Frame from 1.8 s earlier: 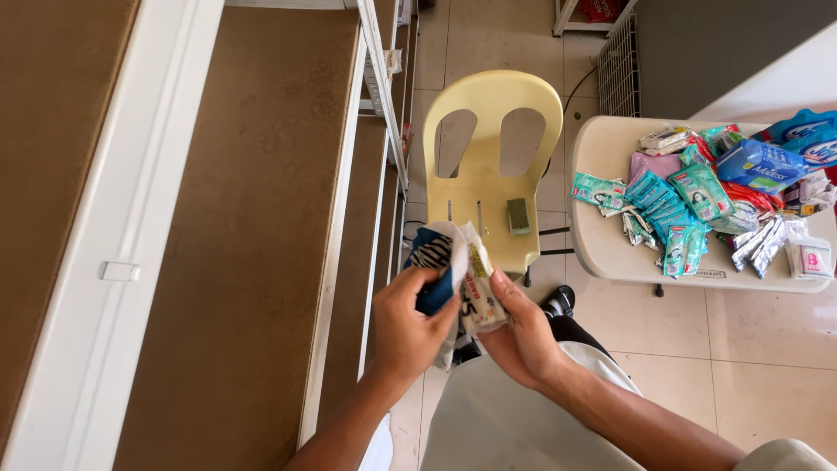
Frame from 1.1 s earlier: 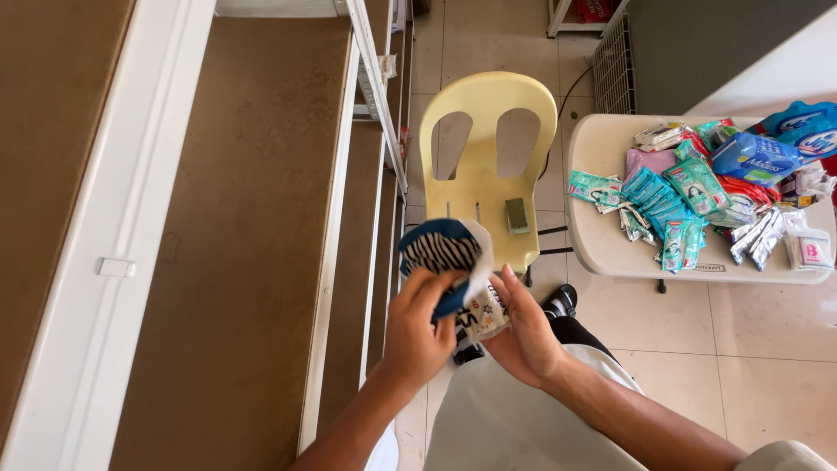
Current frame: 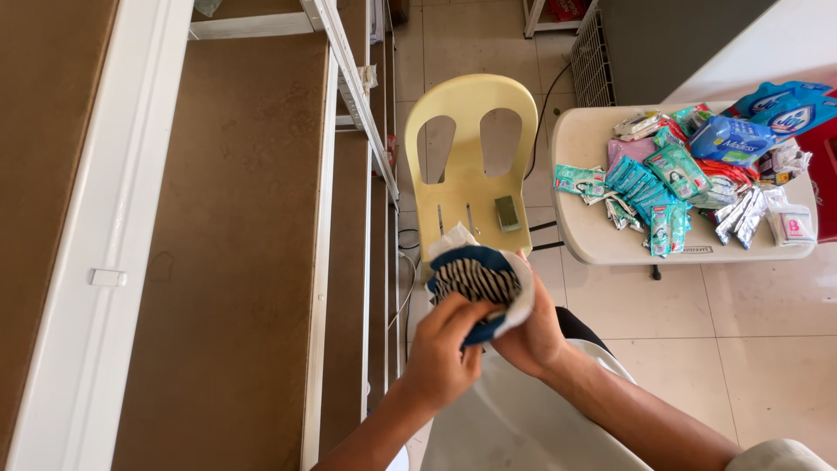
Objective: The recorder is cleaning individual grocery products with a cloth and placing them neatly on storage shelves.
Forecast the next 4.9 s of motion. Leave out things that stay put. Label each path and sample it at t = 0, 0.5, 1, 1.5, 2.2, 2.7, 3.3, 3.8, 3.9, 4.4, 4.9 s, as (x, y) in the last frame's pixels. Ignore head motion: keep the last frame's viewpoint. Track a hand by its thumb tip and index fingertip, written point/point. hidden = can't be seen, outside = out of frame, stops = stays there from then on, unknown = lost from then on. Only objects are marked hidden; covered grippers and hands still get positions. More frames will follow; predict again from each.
blue and white striped cleaning cloth: (479, 288) (441, 253) (435, 251) (456, 261) (460, 262) (465, 273) (446, 255) (425, 265) (436, 271) (483, 282) (428, 267)
white Speed detergent bar packet: (468, 266) (472, 302) (461, 299) (478, 307) (480, 310) (491, 322) (483, 308) (468, 282) (474, 284) (468, 253) (476, 269)
left hand: (478, 336)/(498, 308) (442, 295)/(449, 267) (445, 277)/(442, 265) (463, 297)/(469, 280) (450, 309)/(467, 279) (469, 317)/(481, 296) (457, 299)/(459, 273) (435, 267)/(432, 263) (449, 274)/(445, 266) (498, 329)/(500, 301) (432, 271)/(414, 254)
right hand: (521, 254)/(467, 265) (492, 283)/(454, 271) (474, 301)/(459, 249) (472, 286)/(457, 257) (480, 285)/(460, 291) (480, 287)/(461, 299) (483, 290)/(455, 284) (476, 284)/(459, 261) (478, 275)/(457, 251) (493, 272)/(461, 277) (497, 268)/(487, 243)

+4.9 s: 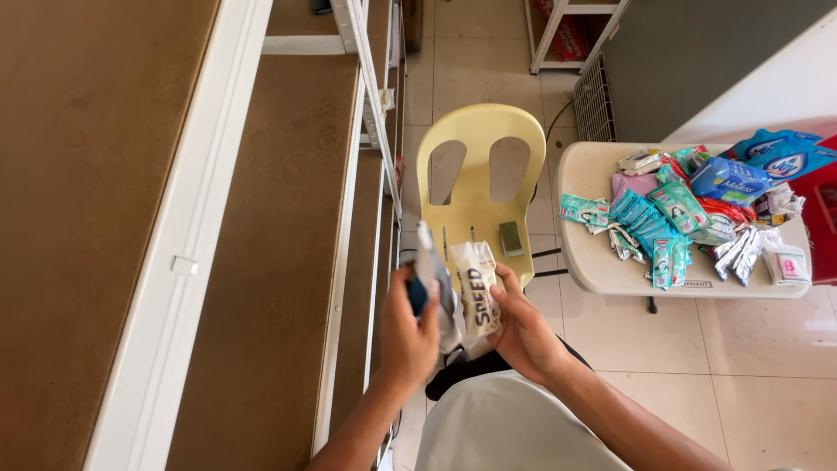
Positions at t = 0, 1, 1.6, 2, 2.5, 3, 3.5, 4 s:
blue and white striped cleaning cloth: (432, 284) (418, 282) (432, 276) (442, 272) (461, 284) (476, 293) (414, 279) (428, 276)
white Speed detergent bar packet: (477, 288) (455, 283) (483, 296) (474, 322) (482, 334) (476, 323) (470, 312) (482, 287)
left hand: (436, 288)/(418, 270) (448, 293)/(442, 301) (455, 310)/(441, 282) (450, 310)/(454, 280) (462, 325)/(477, 298) (472, 337)/(491, 309) (415, 284)/(409, 267) (463, 305)/(465, 289)
right hand: (498, 287)/(488, 263) (449, 337)/(469, 272) (503, 279)/(471, 275) (486, 293)/(450, 297) (490, 282)/(455, 288) (499, 274)/(456, 269) (488, 306)/(456, 277) (471, 317)/(495, 253)

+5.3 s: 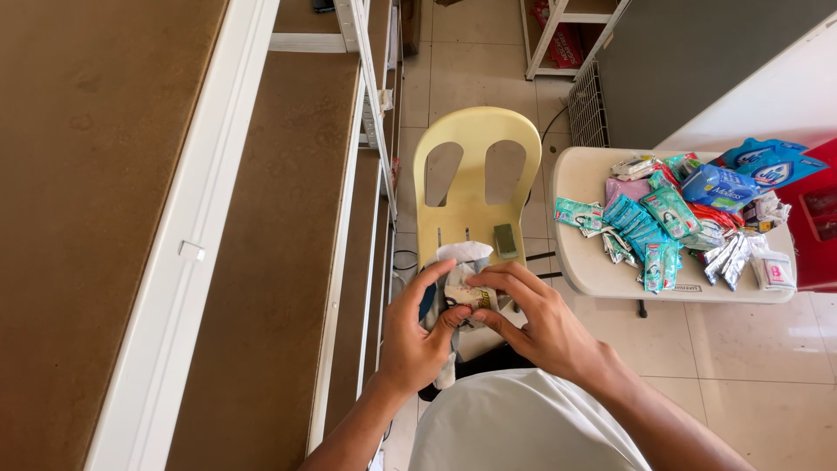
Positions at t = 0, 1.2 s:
blue and white striped cleaning cloth: (443, 293) (426, 305)
left hand: (469, 308)/(452, 264) (389, 293)/(419, 268)

